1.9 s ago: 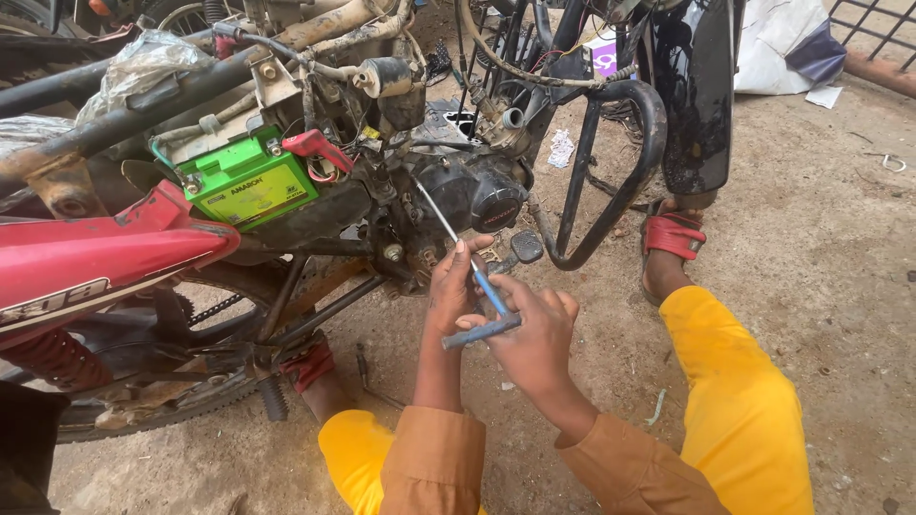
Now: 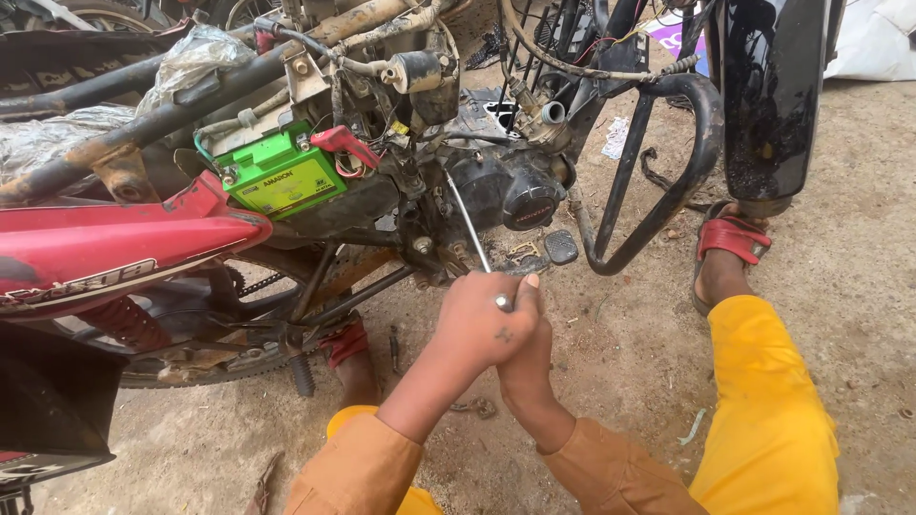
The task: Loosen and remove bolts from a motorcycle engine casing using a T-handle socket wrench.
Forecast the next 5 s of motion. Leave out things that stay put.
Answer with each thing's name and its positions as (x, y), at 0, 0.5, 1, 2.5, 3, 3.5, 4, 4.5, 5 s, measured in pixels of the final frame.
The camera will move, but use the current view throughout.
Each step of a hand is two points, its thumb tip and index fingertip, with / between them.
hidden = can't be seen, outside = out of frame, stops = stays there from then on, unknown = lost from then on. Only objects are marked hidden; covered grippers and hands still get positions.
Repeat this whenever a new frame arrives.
blue T-handle socket wrench: (478, 246) (466, 249) (498, 253) (495, 226) (494, 232) (498, 223) (489, 236) (493, 239) (508, 234)
left hand: (530, 283)/(523, 310) (536, 300)/(515, 309) (599, 319)/(562, 306) (533, 270)/(518, 218) (524, 275)/(525, 220) (530, 269)/(517, 213) (531, 263)/(510, 212) (536, 259)/(513, 209) (528, 267)/(540, 249)
right hand: (501, 301)/(494, 295) (723, 252)/(736, 242) (689, 221)/(680, 228) (525, 302)/(527, 264) (519, 306)/(518, 263) (519, 284)/(517, 259) (512, 313)/(504, 274) (545, 341)/(551, 302) (546, 332)/(558, 311)

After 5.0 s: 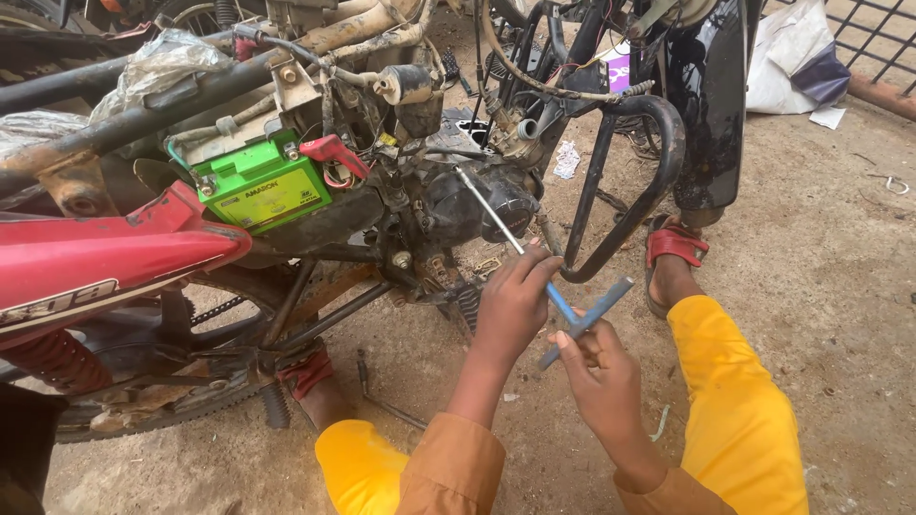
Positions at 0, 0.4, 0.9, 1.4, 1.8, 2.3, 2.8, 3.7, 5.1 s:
left hand: (540, 278)/(552, 260) (544, 278)/(553, 264) (554, 273)/(547, 261) (553, 265)/(542, 260) (553, 261)/(541, 254) (544, 257)/(532, 249) (539, 258)/(526, 246) (535, 249)/(520, 238) (534, 245)/(521, 234)
right hand: (560, 339)/(568, 319) (559, 339)/(567, 315) (566, 335)/(556, 316) (545, 383)/(542, 340) (560, 382)/(552, 336) (541, 397)/(523, 344) (573, 364)/(570, 305) (577, 370)/(569, 316) (539, 401)/(529, 350)

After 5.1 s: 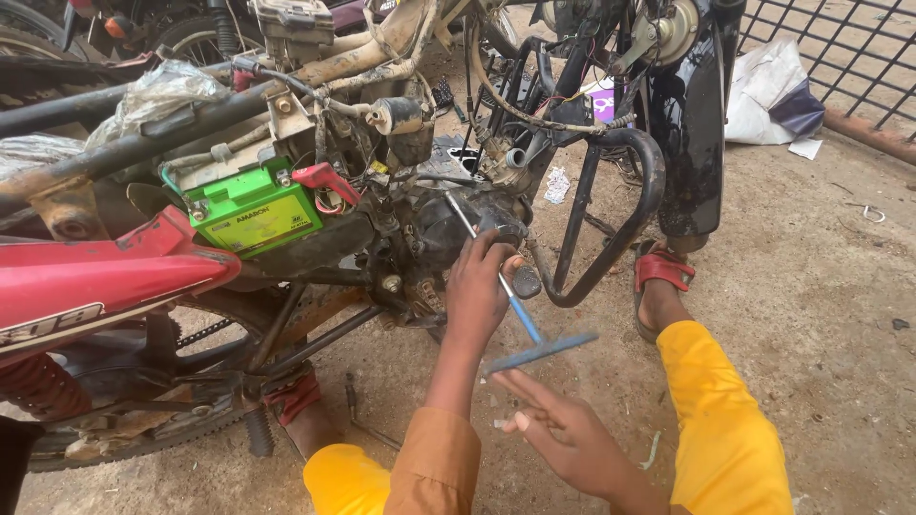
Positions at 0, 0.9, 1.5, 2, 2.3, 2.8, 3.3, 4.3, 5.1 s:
blue T-handle socket wrench: (494, 267) (495, 267) (498, 266) (494, 258) (498, 262) (496, 261) (497, 258) (511, 255) (512, 256)
left hand: (523, 263)/(511, 252) (523, 261)/(510, 253) (517, 274)/(510, 258) (514, 282)/(517, 256) (511, 285)/(510, 250) (490, 290)/(505, 276) (427, 306)/(483, 276) (392, 316)/(447, 283) (391, 317)/(447, 285)
right hand: (529, 415)/(518, 365) (549, 382)/(555, 344) (554, 296)/(520, 291) (559, 352)/(573, 314) (528, 330)/(506, 291) (517, 330)/(489, 286) (522, 309)/(510, 294) (525, 290)/(537, 288) (531, 290)/(545, 292)

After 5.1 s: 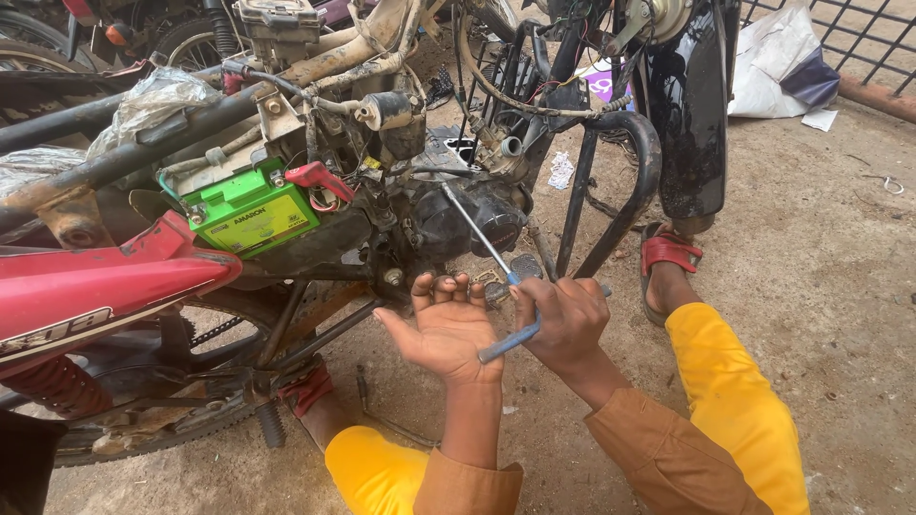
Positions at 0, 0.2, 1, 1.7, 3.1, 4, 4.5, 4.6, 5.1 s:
blue T-handle socket wrench: (492, 250) (493, 251) (491, 250) (491, 251) (532, 250) (516, 253) (509, 250) (512, 247) (503, 258)
left hand: (373, 316)/(428, 282) (371, 316)/(427, 282) (370, 315)/(423, 284) (371, 300)/(426, 271) (491, 299)/(515, 308) (560, 319)/(540, 281) (544, 309)/(548, 334) (530, 323)/(541, 352) (474, 349)/(503, 362)
right hand: (512, 284)/(526, 285) (511, 284)/(527, 288) (512, 283)/(530, 290) (518, 282)/(539, 290) (573, 282)/(556, 272) (537, 320)/(534, 272) (540, 329)/(533, 265) (552, 330)/(539, 270) (532, 333)/(530, 277)

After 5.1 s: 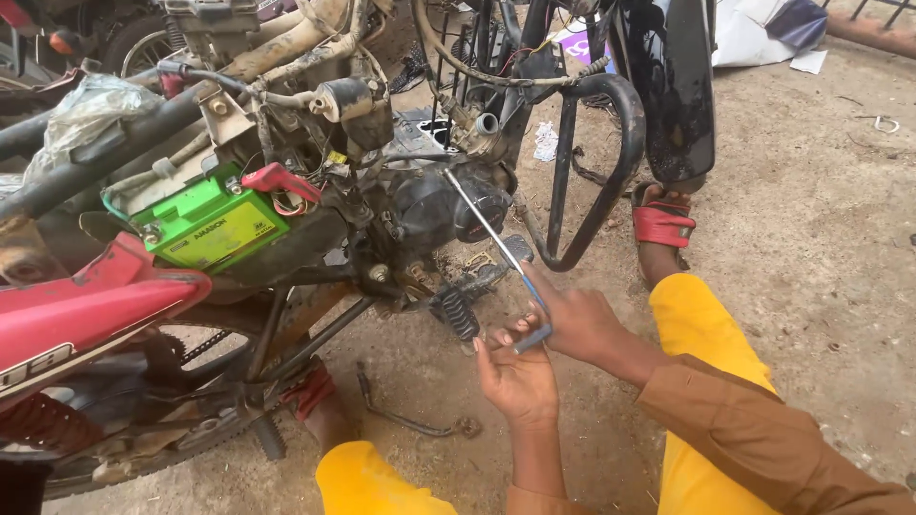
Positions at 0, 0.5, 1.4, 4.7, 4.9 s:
blue T-handle socket wrench: (498, 242) (509, 242) (503, 245) hidden (505, 264)
left hand: (475, 340)/(505, 351) (505, 341)/(533, 347) (504, 341)/(521, 347) (467, 261)/(481, 264) (526, 258)/(546, 267)
right hand: (535, 317)/(527, 260) (538, 304)/(536, 258) (520, 309)/(524, 260) (455, 435)/(429, 395) (576, 353)/(572, 313)

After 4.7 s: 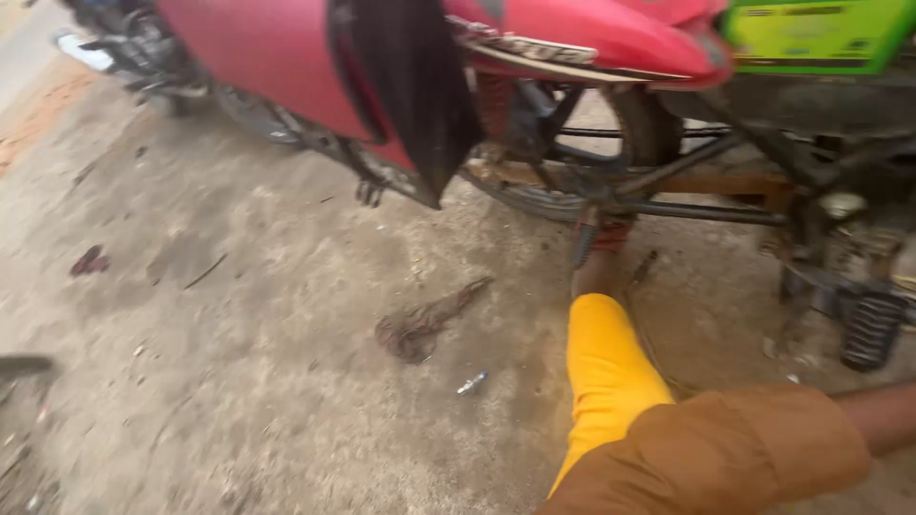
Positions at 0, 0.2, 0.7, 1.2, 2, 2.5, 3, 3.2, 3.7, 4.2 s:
left hand: (904, 336)/(914, 353) outside outside outside outside outside outside outside outside outside
right hand: (764, 460)/(778, 405) outside outside outside outside outside outside outside outside outside

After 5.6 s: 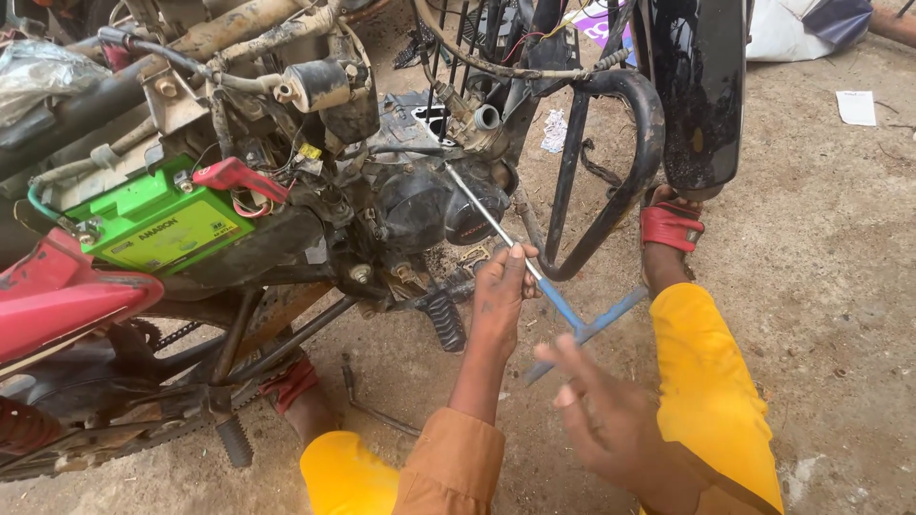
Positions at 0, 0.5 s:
right hand: (579, 378)/(588, 323) (559, 393)/(545, 353)

